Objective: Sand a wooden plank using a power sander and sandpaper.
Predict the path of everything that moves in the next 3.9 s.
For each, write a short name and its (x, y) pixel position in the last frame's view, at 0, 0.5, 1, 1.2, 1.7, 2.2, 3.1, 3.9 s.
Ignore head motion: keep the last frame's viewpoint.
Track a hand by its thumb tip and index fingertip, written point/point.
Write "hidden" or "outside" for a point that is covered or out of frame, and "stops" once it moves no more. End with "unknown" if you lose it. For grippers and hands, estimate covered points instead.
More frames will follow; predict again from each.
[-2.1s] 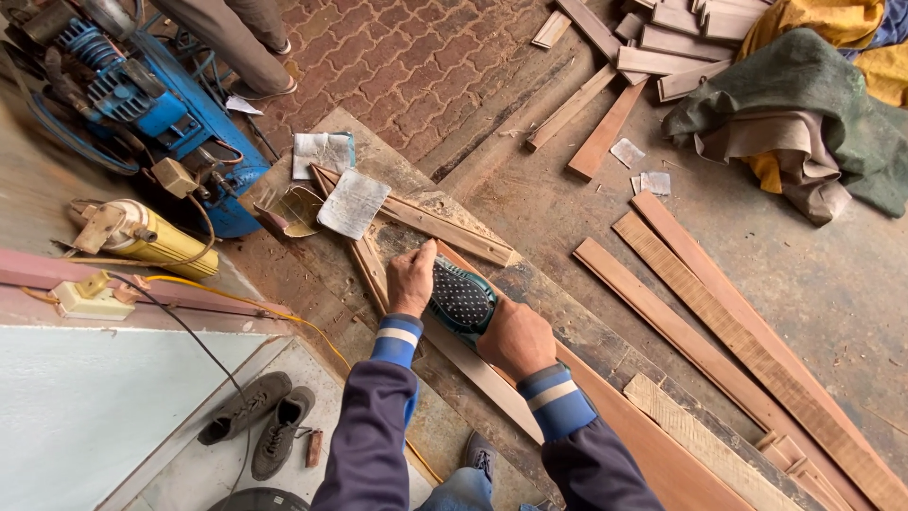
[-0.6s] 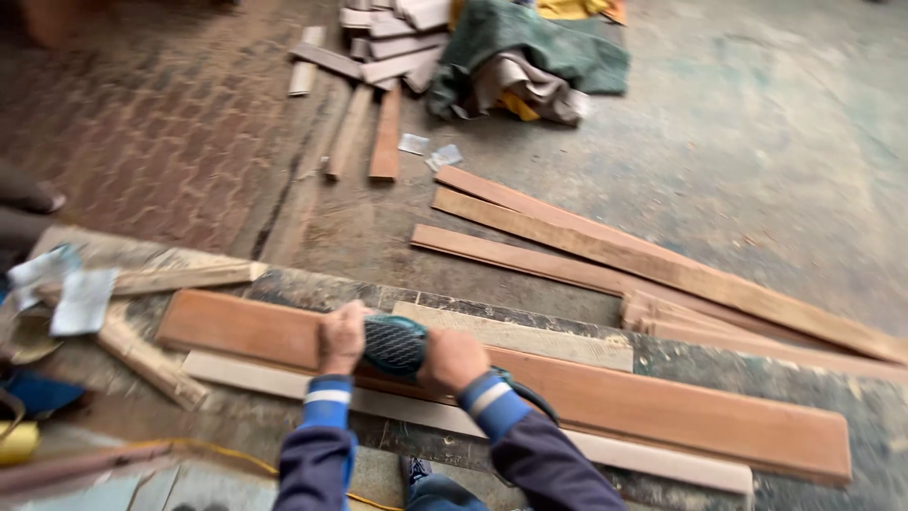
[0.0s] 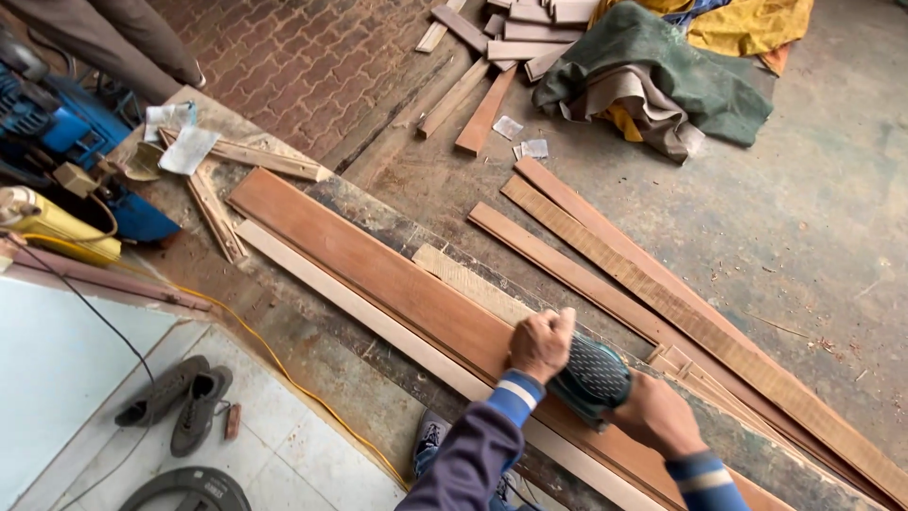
teal power sander: (590, 378) (665, 424) (597, 378) (573, 363) (525, 334) (465, 289) (432, 277) outside
left hand: (562, 308)/(555, 338) (635, 360)/(629, 382) (576, 322)/(573, 347) (560, 309)/(554, 332) (517, 289)/(516, 312) (470, 259)/(471, 281) (427, 260)/(425, 284) (657, 417)/(653, 441)
right hand: (604, 414)/(625, 397) (672, 458)/(689, 442) (620, 419)/(633, 394) (602, 407)/(617, 387) (564, 379)/(572, 353) (517, 344)/(526, 328) (469, 332)/(486, 326) outside/(734, 507)

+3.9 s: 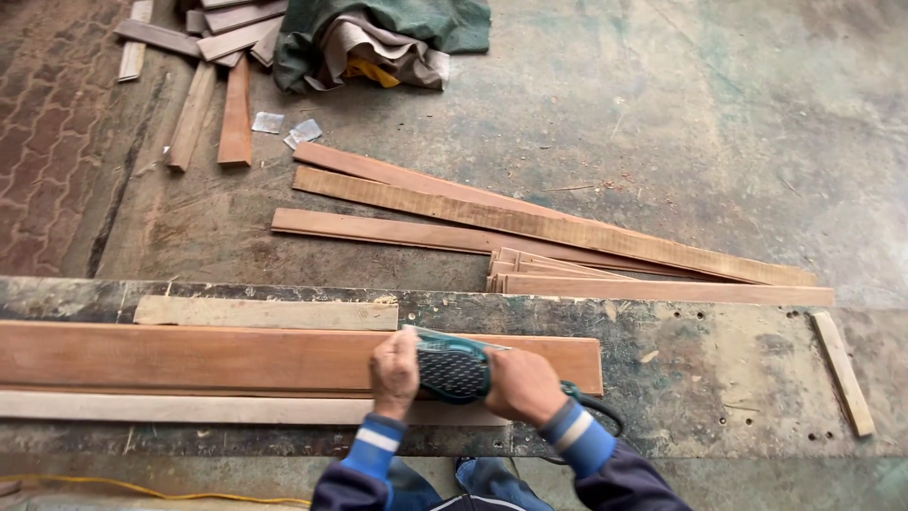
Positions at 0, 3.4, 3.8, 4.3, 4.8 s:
teal power sander: (453, 369) hidden (793, 375) stops
pale blue sandpaper piece: hidden (232, 297) (296, 332) stops
folded brown and olive sandpaper: hidden hidden (300, 360) (354, 394) (476, 349)
right hand: (496, 383)/(492, 364) (209, 319)/(200, 290) (318, 399)/(370, 363) (371, 393)/(373, 374) (444, 336)/(461, 326)

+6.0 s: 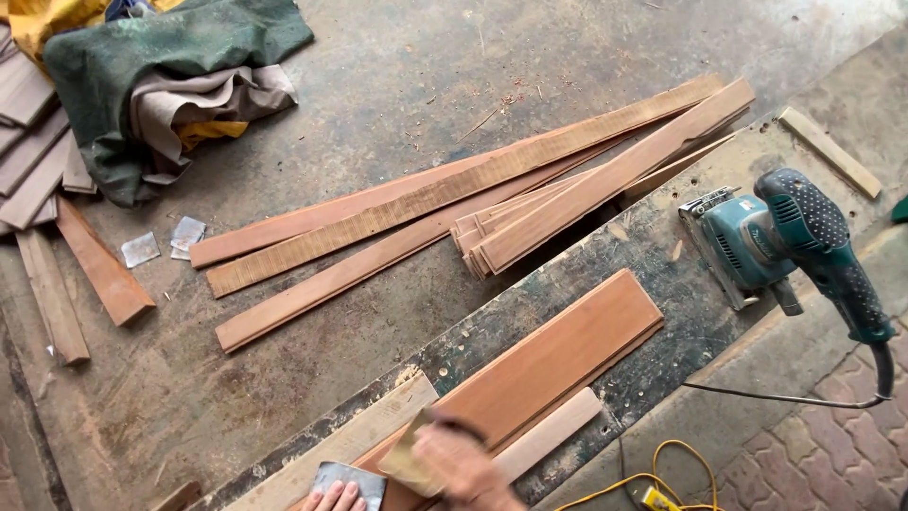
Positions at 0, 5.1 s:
folded brown and olive sandpaper: (430, 451) (615, 286)
left hand: (350, 495)/(358, 486) (356, 464)/(367, 449)
right hand: (484, 416)/(469, 407) (592, 282)/(597, 270)

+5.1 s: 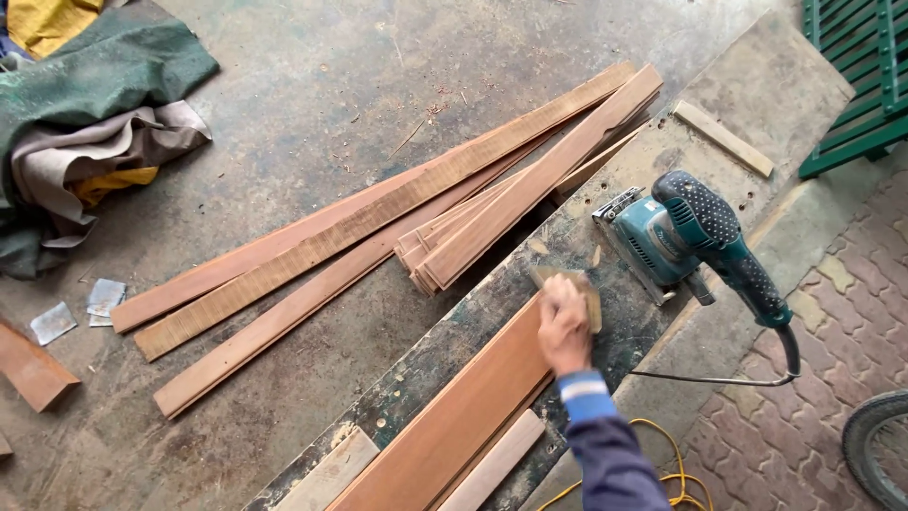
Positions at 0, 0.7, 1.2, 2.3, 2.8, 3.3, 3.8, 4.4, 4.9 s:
folded brown and olive sandpaper: (569, 298) (517, 383) (399, 500) outside outside outside outside outside outside
left hand: (331, 510)/(341, 494) outside outside outside unknown
right hand: (546, 297)/(549, 283) (495, 392)/(496, 380) outside/(364, 506) outside outside outside outside outside outside

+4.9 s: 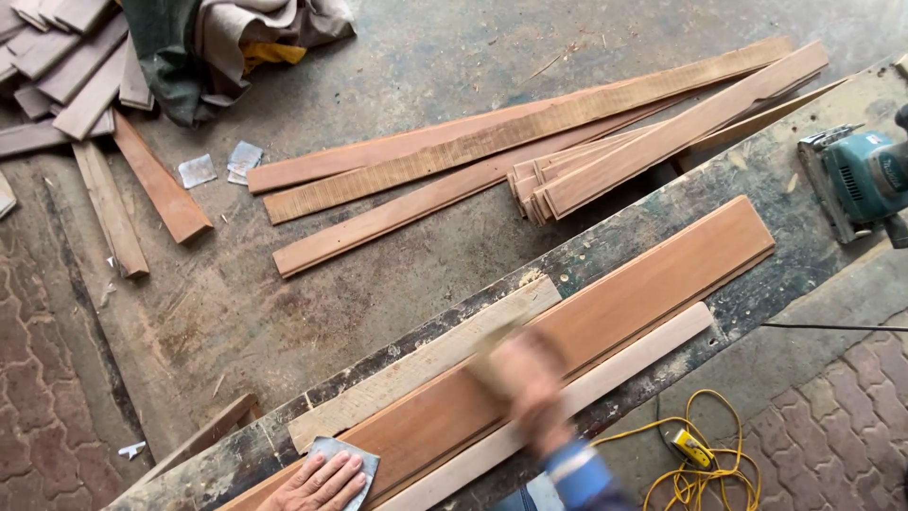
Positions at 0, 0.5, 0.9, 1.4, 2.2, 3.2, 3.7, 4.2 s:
pale blue sandpaper piece: (340, 474) (335, 485) outside outside outside (272, 508) outside (274, 503)
folded brown and olive sandpaper: (512, 362) (495, 374) (373, 509) (392, 504) (471, 420) (418, 413) (538, 353) (573, 367)
left hand: (342, 496)/(362, 472) outside/(347, 479) outside/(294, 506) outside/(290, 504) outside/(287, 503) outside/(287, 502) outside/(285, 505) outside/(290, 499)
right hand: (512, 372)/(500, 365) (496, 392)/(480, 373) (418, 491)/(398, 469) outside/(406, 479) (464, 437)/(462, 416) (418, 428)/(410, 401) (517, 363)/(520, 349) (538, 385)/(544, 362)

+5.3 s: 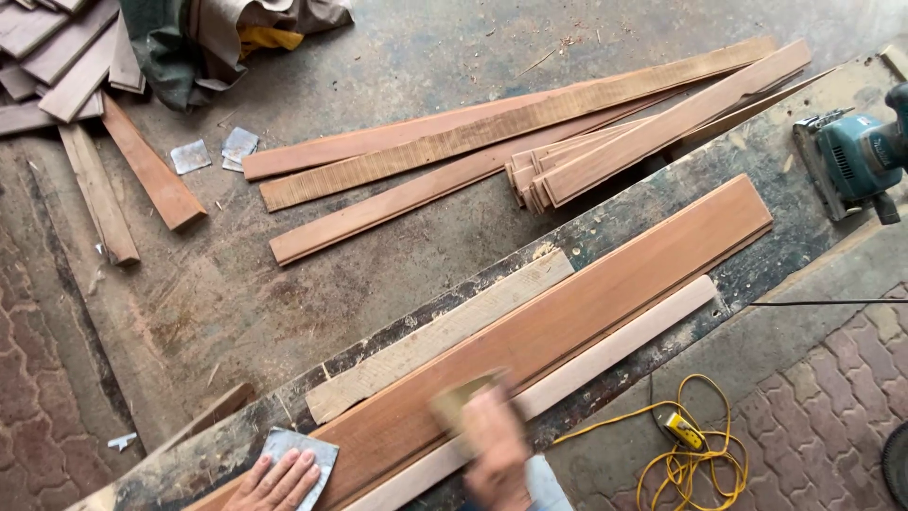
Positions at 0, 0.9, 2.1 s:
pale blue sandpaper piece: (298, 468) (299, 463) (383, 412)
folded brown and olive sandpaper: (475, 406) (495, 399) (570, 312)
left hand: (299, 493)/(313, 462) (301, 482)/(314, 459) (397, 434)/(404, 401)
right hand: (495, 415)/(485, 392) (505, 410)/(508, 384) (580, 335)/(565, 310)

